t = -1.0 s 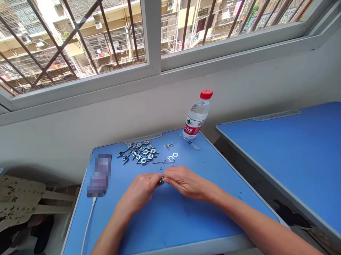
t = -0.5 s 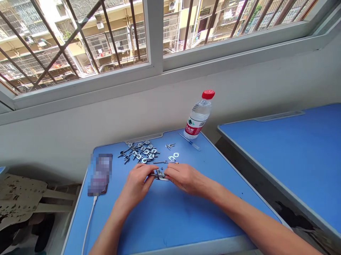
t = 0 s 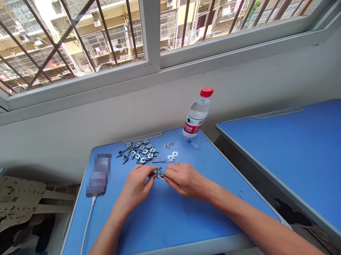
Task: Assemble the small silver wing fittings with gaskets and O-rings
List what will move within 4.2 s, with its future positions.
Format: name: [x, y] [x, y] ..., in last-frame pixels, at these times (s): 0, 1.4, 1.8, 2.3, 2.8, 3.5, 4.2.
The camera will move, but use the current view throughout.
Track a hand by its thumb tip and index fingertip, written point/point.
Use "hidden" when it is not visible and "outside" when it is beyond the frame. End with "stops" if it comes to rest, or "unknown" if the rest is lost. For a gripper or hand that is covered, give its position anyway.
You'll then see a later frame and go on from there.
left hand: [152, 174]/[159, 173] [163, 178]/[159, 175] [160, 181]/[157, 182] [157, 181]/[154, 181] [159, 188]/[161, 178] [159, 190]/[163, 173] [158, 171]/[163, 175]
right hand: [165, 175]/[170, 182] [168, 178]/[169, 186] [166, 180]/[167, 186] [163, 178]/[168, 186] [159, 177]/[171, 188] [161, 176]/[175, 189] [162, 170]/[173, 181]

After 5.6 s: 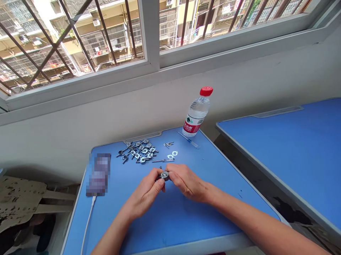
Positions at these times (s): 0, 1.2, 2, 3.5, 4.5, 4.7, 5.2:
silver wing fitting: [164, 175] [162, 174] [161, 172] [158, 171] [129, 164] [129, 166] [132, 162]
left hand: [164, 178]/[167, 184] [161, 177]/[164, 179] [159, 174]/[161, 176] [157, 176]/[159, 159] [129, 165]/[132, 164] [125, 169]/[129, 169] [131, 167]/[133, 162]
right hand: [169, 172]/[172, 185] [168, 175]/[165, 175] [165, 173]/[170, 181] [164, 170]/[167, 179] [166, 161]/[164, 164] [170, 155]/[168, 160] [171, 154]/[169, 159]

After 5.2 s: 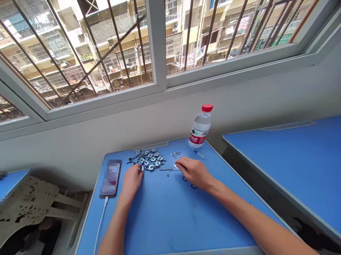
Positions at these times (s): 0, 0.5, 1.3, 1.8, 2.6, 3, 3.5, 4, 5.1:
dark wing fitting: hidden [134, 165] [131, 163] [167, 188] [170, 190] [170, 191] [170, 190] [171, 192] [168, 189]
thin metal screwdriver: [169, 169] [169, 169] [169, 169] [169, 169] [169, 169] [169, 169] [173, 166] hidden [177, 185]
left hand: [140, 173]/[143, 169] [132, 167]/[132, 160] [133, 165]/[133, 164] [166, 192]/[167, 191] [170, 197]/[169, 193] [167, 198]/[169, 192] [168, 197]/[169, 192] [167, 196]/[171, 193] [163, 194]/[168, 192]
right hand: [178, 163]/[176, 167] [180, 161]/[178, 165] [181, 160]/[179, 165] [181, 160]/[179, 164] [181, 161]/[179, 163] [177, 168]/[173, 165] [178, 166]/[176, 168] [190, 151]/[185, 149] [176, 189]/[177, 192]

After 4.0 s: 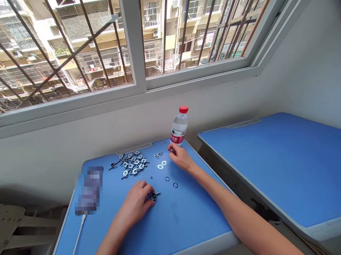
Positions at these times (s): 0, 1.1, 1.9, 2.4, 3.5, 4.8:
thin metal screwdriver: hidden [160, 189] [155, 198] [160, 174] [162, 187] [162, 171]
right hand: [171, 152]/[167, 150] [159, 192]/[160, 195] [159, 195]/[159, 198] [159, 176]/[163, 182] [160, 190]/[159, 194] [158, 173]/[158, 180]

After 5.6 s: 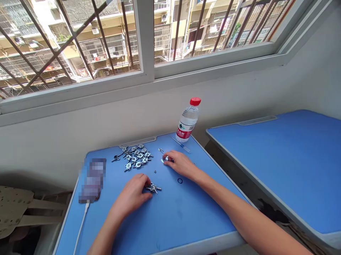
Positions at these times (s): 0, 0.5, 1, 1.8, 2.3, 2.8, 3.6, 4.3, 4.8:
thin metal screwdriver: [168, 161] [167, 162] [162, 182] [162, 187] [161, 182] [163, 178] [162, 186] [162, 187] [166, 179]
flat silver gasket plate: [165, 160] [160, 170] [155, 184] [153, 188] [153, 185] [154, 187] stops
left hand: [147, 194]/[150, 189] [144, 183]/[146, 183] [154, 182]/[154, 190] [147, 184]/[153, 184] [147, 188]/[154, 187] [150, 192]/[151, 187] [151, 194]/[154, 192] [150, 193]/[154, 194] [150, 190]/[155, 190]
right hand: [165, 162]/[163, 160] [164, 163]/[166, 165] [158, 185]/[156, 190] [163, 191]/[159, 196] [157, 185]/[159, 190] [163, 185]/[162, 185] [164, 189]/[165, 193] [164, 190]/[165, 193] [166, 183]/[166, 189]

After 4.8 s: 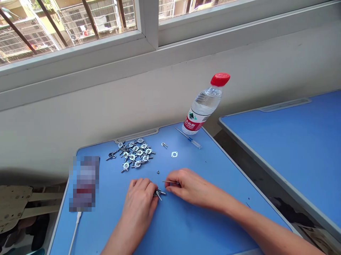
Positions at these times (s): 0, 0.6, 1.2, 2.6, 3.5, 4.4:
thin metal screwdriver: [170, 182] [168, 187] [167, 189] [163, 188] [162, 194] [168, 168]
right hand: [171, 187]/[172, 195] [170, 192]/[171, 201] [169, 193]/[172, 201] [162, 187]/[162, 191] [164, 188]/[161, 196] [170, 171]/[170, 182]

